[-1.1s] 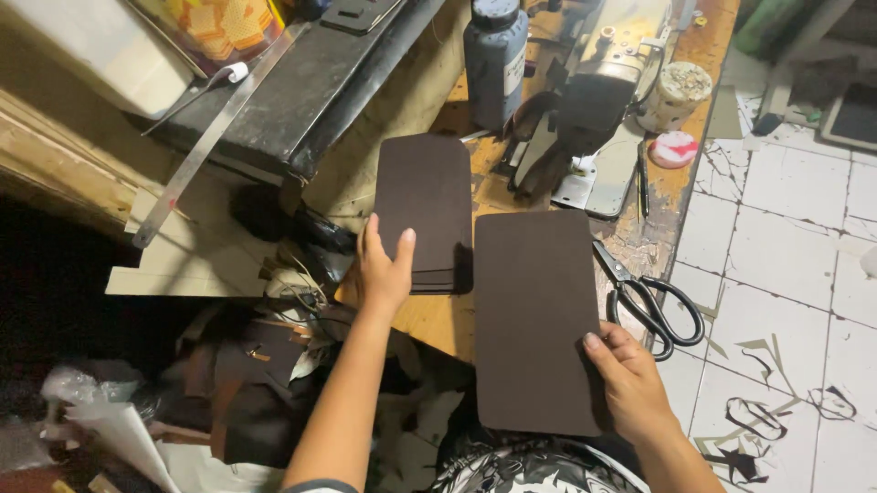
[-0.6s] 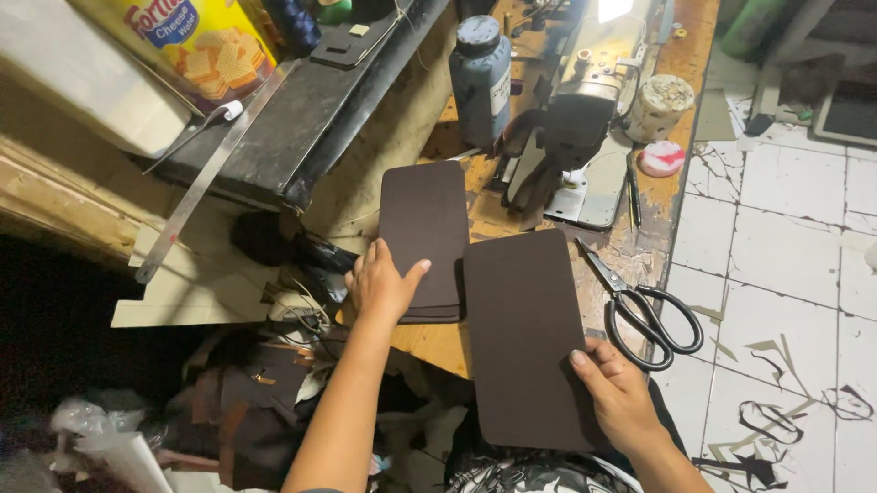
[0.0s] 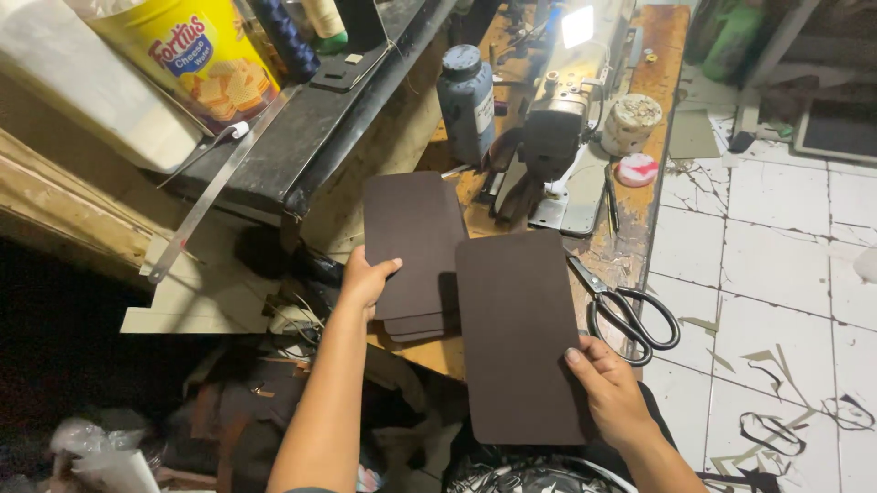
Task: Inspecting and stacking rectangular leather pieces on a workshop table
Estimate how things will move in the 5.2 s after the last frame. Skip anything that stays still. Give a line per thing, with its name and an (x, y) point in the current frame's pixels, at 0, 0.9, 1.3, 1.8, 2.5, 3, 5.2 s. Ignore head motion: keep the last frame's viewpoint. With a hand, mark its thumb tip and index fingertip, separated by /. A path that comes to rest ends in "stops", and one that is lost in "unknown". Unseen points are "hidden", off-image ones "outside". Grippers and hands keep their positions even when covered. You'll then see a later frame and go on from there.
stack of dark brown leather pieces: (519, 337) (458, 280) (511, 289) (502, 293) (487, 299) (489, 281) (490, 308)
dark brown rectangular leather piece: (422, 329) (422, 329) (422, 329) (424, 260) (427, 276) hidden hidden
left hand: (398, 261)/(384, 249) (399, 309)/(405, 269) (391, 308)/(396, 242) (424, 282)/(390, 267) (424, 285)/(411, 268) (412, 292)/(425, 279) (466, 345)/(444, 325)
right hand: (572, 353)/(560, 343) (521, 314)/(526, 285) (523, 308)/(524, 285) (523, 294)/(530, 292) (499, 285)/(499, 286) (532, 312)/(542, 291) (537, 357)/(537, 317)

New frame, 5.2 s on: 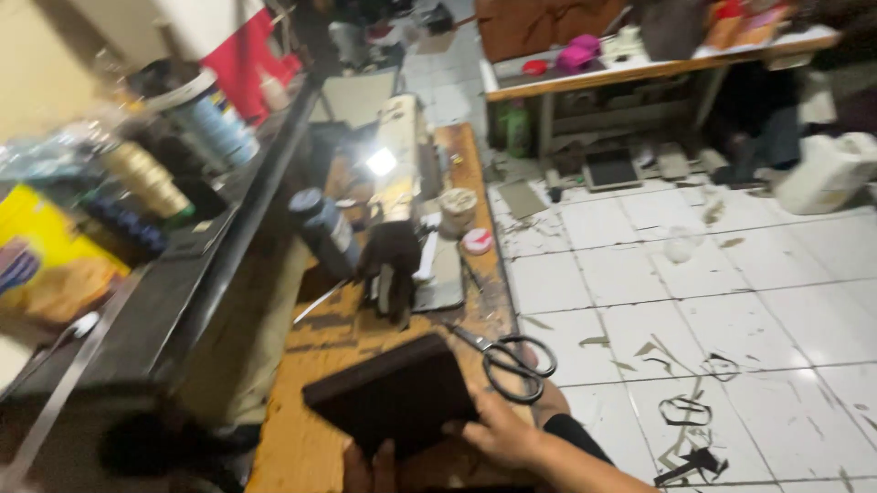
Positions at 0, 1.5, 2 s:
stack of dark brown leather pieces: (395, 397) (299, 414) (293, 424)
black-handled scissors: (503, 359) (428, 348) (431, 350)
left hand: (388, 445)/(362, 435) (362, 469)/(284, 430) (373, 458)/(322, 420)
right hand: (447, 423)/(436, 387) (457, 365)/(456, 348) (573, 379)/(588, 392)

